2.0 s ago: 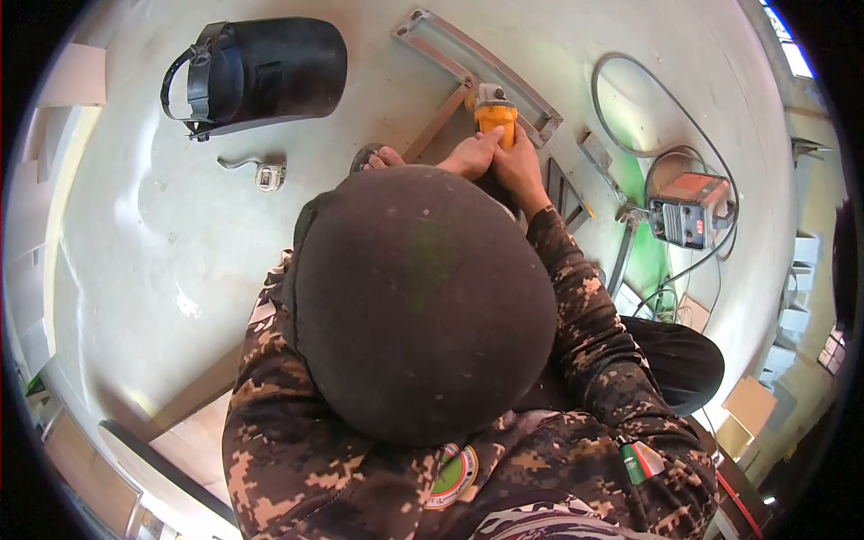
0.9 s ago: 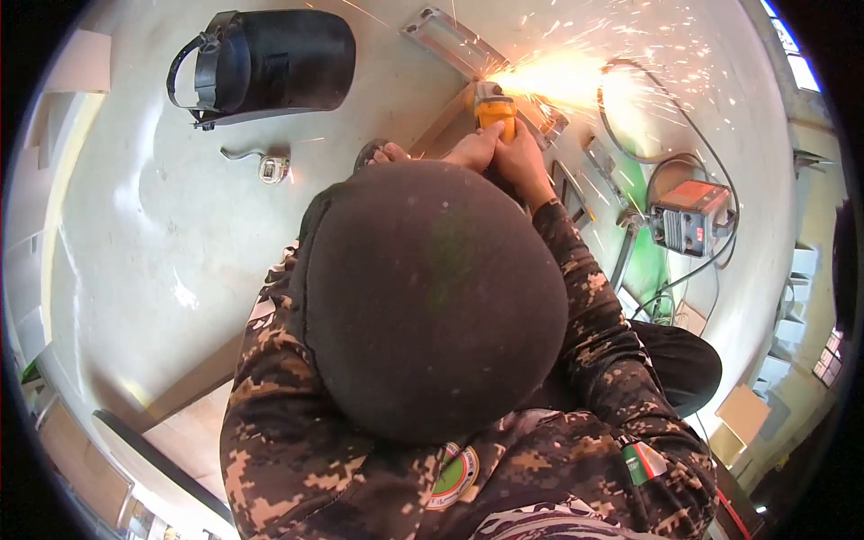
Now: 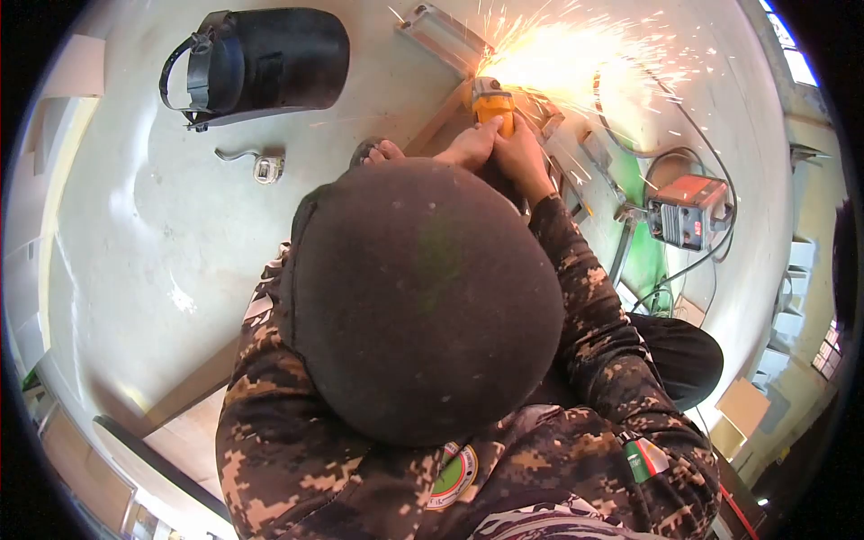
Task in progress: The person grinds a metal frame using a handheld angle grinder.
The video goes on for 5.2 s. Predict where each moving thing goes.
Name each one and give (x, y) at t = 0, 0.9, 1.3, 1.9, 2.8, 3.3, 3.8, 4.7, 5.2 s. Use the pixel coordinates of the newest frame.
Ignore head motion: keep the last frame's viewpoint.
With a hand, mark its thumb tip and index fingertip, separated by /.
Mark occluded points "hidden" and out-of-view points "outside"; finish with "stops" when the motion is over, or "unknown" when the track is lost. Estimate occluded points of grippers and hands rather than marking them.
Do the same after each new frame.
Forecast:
yellow and black angle grinder: (494, 115) (509, 102) (504, 98) (482, 64) (460, 25) (448, 28) (446, 31) (439, 34) (446, 33)
left hand: (497, 118)/(494, 131) (513, 104)/(523, 119) (507, 100)/(519, 110) (487, 63)/(493, 83) (456, 15)/(470, 34) (450, 25)/(461, 41) (446, 25)/(454, 46) (443, 27)/(449, 47) (451, 28)/(456, 46)
right hand: (488, 123)/(504, 117) (501, 111)/(524, 96) (499, 106)/(518, 86) (478, 66)/(497, 53) (451, 25)/(462, 26) (440, 31)/(453, 30) (439, 39)/(454, 32) (430, 39)/(440, 35) (439, 41)/(451, 36)

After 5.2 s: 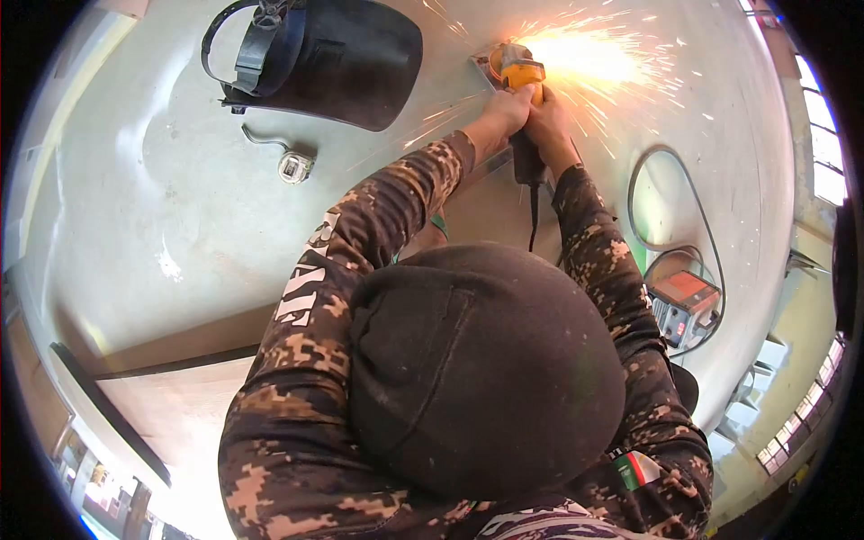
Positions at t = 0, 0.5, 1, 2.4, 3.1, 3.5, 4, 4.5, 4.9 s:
left hand: (531, 84)/(526, 100) (525, 84)/(517, 101) (524, 82)/(519, 98) (536, 64)/(535, 84) (534, 71)/(537, 92) (537, 95)/(536, 112) (520, 86)/(523, 102) stops
right hand: (515, 93)/(526, 89) (507, 87)/(516, 83) (510, 88)/(520, 84) (522, 75)/(531, 80) (521, 78)/(528, 80) (522, 104)/(536, 96) (512, 99)/(523, 91) stops

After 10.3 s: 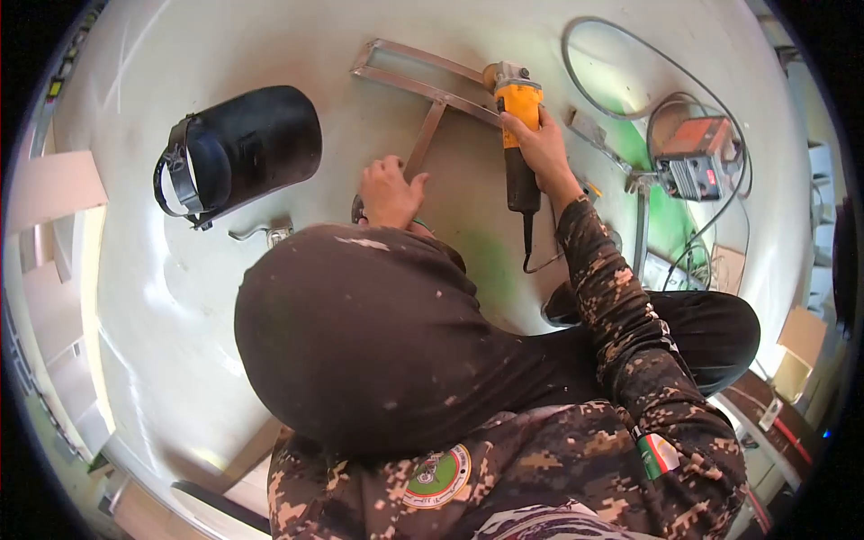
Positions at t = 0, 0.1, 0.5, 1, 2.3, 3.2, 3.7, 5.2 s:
yellow and black angle grinder: (520, 119) (534, 124) (602, 105) (645, 118) (618, 116) (549, 145) (542, 143) (529, 139)
T-shaped metal frame: (441, 99) (441, 99) (441, 99) (441, 99) (411, 65) (376, 89) stops
left hand: (423, 173)/(398, 160) (408, 175)/(390, 179) (382, 174)/(365, 187) (385, 153)/(361, 163) (284, 138)/(267, 142) (547, 79)/(465, 59) (555, 153)/(537, 165) (530, 134)/(512, 144)
right hand: (504, 115)/(513, 108) (520, 118)/(527, 112) (600, 94)/(593, 95) (650, 106)/(636, 105) (614, 107)/(609, 108) (533, 155)/(538, 153) (531, 151)/(540, 152) (518, 145)/(530, 144)

